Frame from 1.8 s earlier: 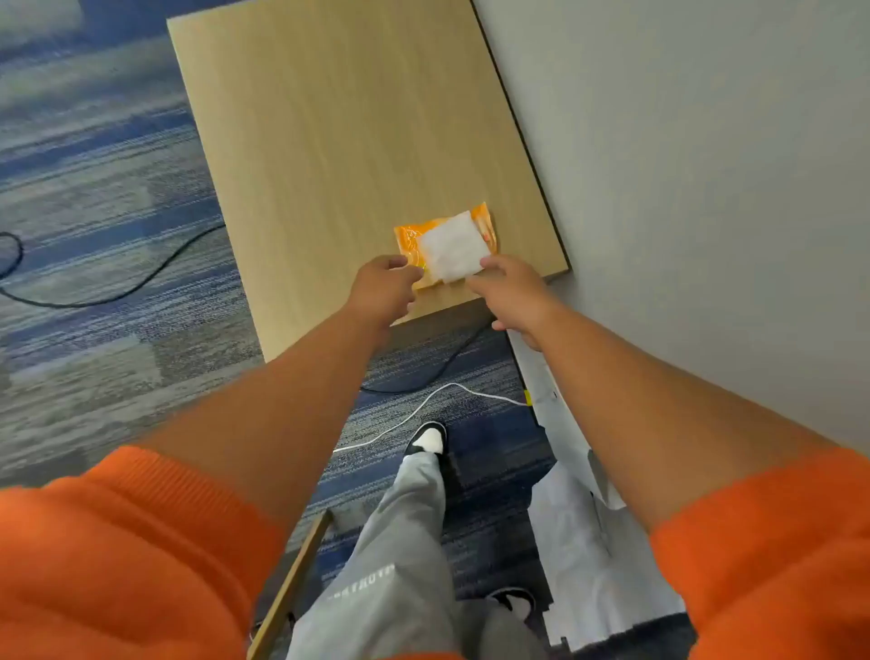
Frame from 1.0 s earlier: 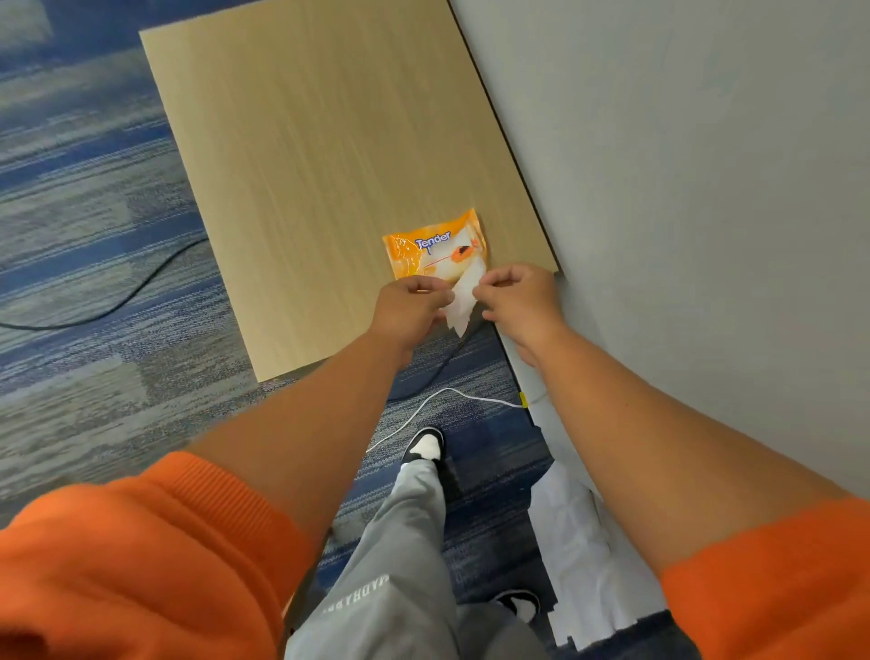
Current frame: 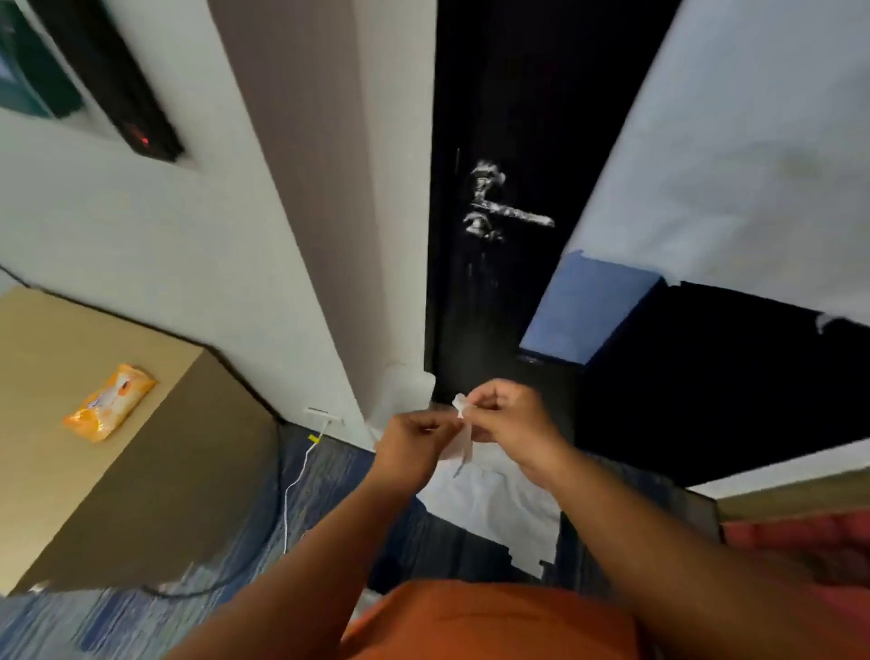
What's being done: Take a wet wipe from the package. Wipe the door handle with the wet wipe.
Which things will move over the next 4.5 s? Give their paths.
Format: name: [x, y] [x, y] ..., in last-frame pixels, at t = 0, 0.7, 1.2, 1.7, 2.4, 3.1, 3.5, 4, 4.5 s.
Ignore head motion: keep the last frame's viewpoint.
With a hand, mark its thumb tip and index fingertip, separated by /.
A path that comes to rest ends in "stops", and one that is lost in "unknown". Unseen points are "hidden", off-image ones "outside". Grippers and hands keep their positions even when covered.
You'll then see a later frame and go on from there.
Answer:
white wet wipe: [458, 433] [511, 379] [485, 333] [580, 333] [578, 297] [539, 241] [539, 249] [533, 249] [529, 247]
left hand: [462, 422]/[472, 423] [490, 337]/[502, 345] [500, 311]/[517, 291] [586, 304]/[578, 293] [522, 254]/[526, 258] [468, 197]/[472, 204] [475, 194]/[474, 204] stops
right hand: [461, 413]/[464, 406] [530, 365]/[529, 365] [508, 298]/[499, 298] [578, 291]/[579, 298] [596, 263]/[582, 283] [553, 225]/[545, 209] [549, 226]/[550, 213] [547, 205]/[535, 226] [537, 207]/[526, 219]

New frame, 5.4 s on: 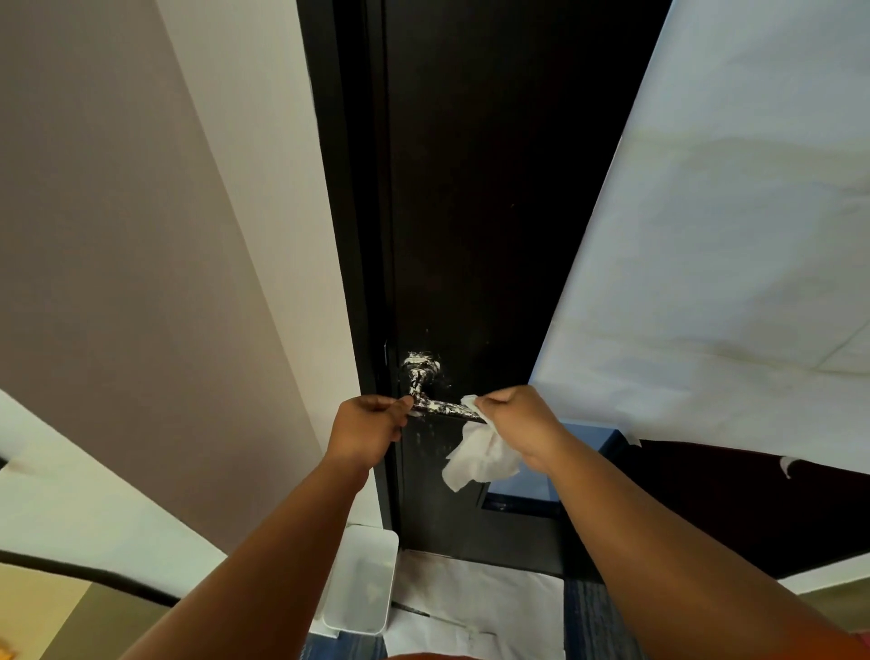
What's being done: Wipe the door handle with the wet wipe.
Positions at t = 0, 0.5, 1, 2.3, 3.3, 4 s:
white wet wipe: [478, 450] [482, 439] [473, 434] [485, 432] [478, 433] [503, 453]
right hand: [477, 398]/[471, 406] [475, 399]/[472, 423] [474, 401]/[475, 425] [484, 420]/[480, 405] [467, 414]/[464, 403] [486, 424]/[489, 403]

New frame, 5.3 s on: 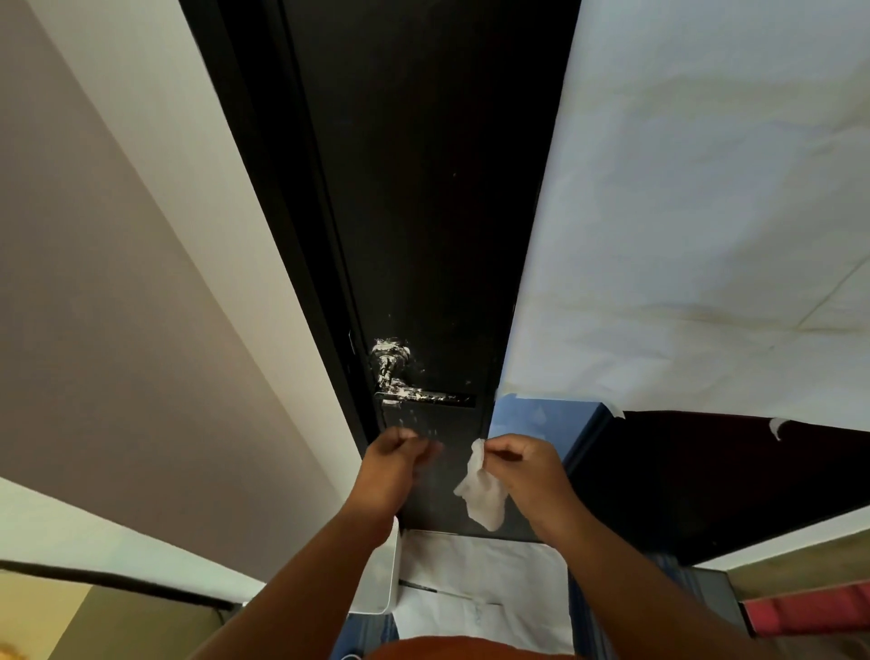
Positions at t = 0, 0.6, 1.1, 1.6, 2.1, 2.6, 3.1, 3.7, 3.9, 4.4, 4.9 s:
white wet wipe: [481, 489] [432, 464] [444, 490] [387, 413] [386, 401] [390, 396] [391, 389] [396, 405] [394, 405] [393, 397] [395, 392]
left hand: [424, 441]/[429, 448] [425, 441]/[438, 450] [437, 461]/[435, 463] [360, 399]/[374, 396] [385, 367]/[382, 373] [384, 365]/[383, 371] [381, 362]/[383, 368] [381, 379]/[383, 385] [381, 372]/[382, 377] [387, 364]/[384, 367] [394, 368]/[389, 366]
right hand: [478, 453]/[476, 448] [453, 453]/[452, 429] [468, 443]/[464, 436] [455, 403]/[450, 383] stops

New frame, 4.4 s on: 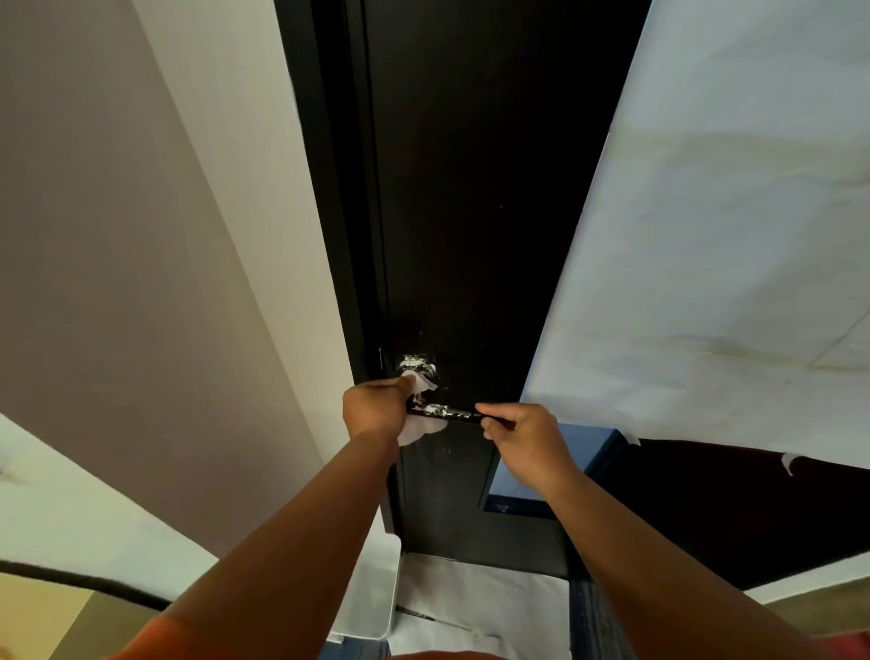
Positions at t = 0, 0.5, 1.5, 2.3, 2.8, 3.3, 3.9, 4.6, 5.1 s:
white wet wipe: [420, 412] [421, 408] [421, 404] [423, 402] [430, 444] [416, 493] [455, 531] [512, 408] [471, 441]
left hand: [415, 380]/[413, 382] [421, 384]/[416, 382] [413, 386]/[415, 387] [414, 385]/[417, 387] [404, 409]/[414, 416] [411, 464]/[418, 465] [475, 519]/[481, 496] [390, 400]/[397, 396] [396, 404]/[403, 400]
right hand: [485, 420]/[476, 402] [484, 421]/[476, 403] [489, 423]/[478, 403] [491, 424]/[482, 402] [495, 424]/[486, 403] [488, 444]/[493, 401] [481, 494]/[490, 510] [504, 400]/[500, 410] [481, 423]/[470, 408]

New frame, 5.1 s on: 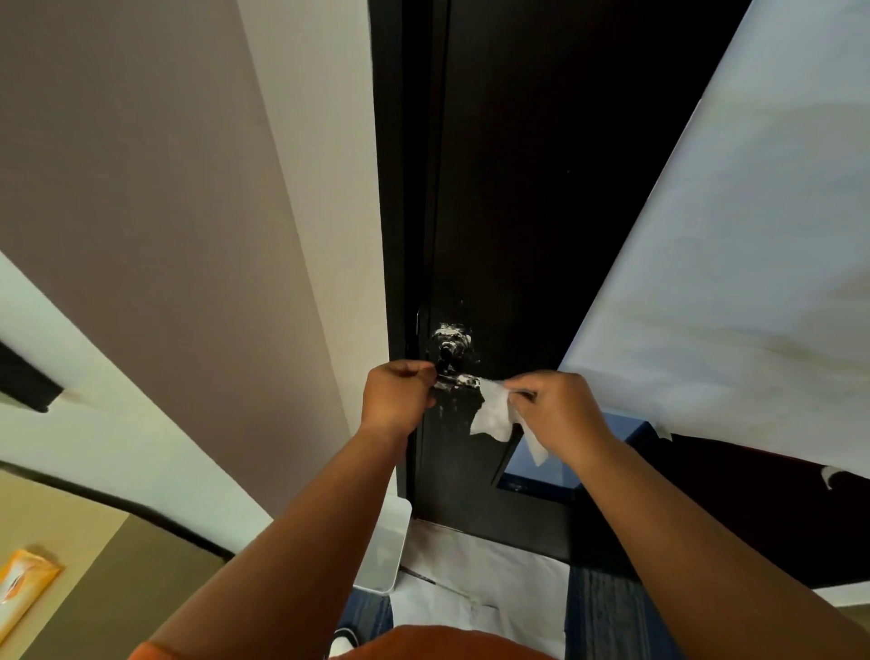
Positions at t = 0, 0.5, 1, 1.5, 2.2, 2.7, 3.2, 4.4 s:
right hand: [513, 398]/[503, 382] [503, 395]/[501, 380] [517, 378]/[514, 401] [512, 388]/[505, 384] [480, 385]/[478, 375] [480, 381]/[480, 380] [494, 388]/[492, 384] [492, 387]/[489, 380]

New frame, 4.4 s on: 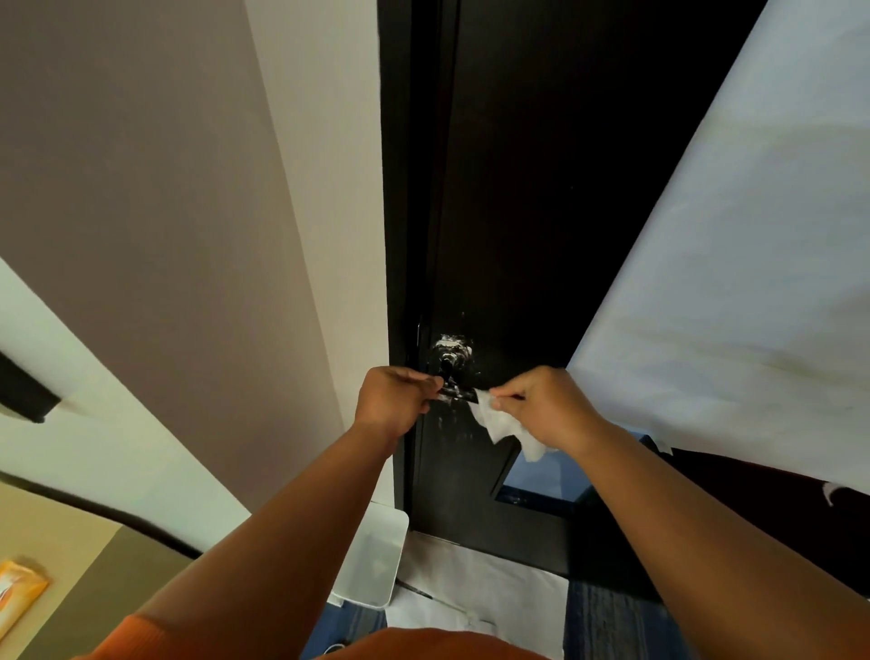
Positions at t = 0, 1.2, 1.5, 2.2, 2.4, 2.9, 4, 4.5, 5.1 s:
white wet wipe: [504, 425] [449, 406] [485, 412] [508, 424] [468, 410] [508, 429] [531, 511] [503, 456] [512, 396]
left hand: [441, 379]/[438, 383] [435, 380]/[437, 381] [429, 390]/[440, 382] [434, 387]/[445, 380] [437, 388]/[448, 384] [432, 398]/[439, 381] [506, 484]/[506, 469] [497, 450]/[496, 443] [508, 433]/[518, 418]
right hand: [492, 400]/[489, 392] [448, 391]/[448, 391] [494, 408]/[491, 394] [507, 409]/[506, 399] [472, 394]/[471, 385] [489, 401]/[491, 395] [547, 474]/[548, 477] [553, 468]/[542, 465] [568, 468]/[558, 468]

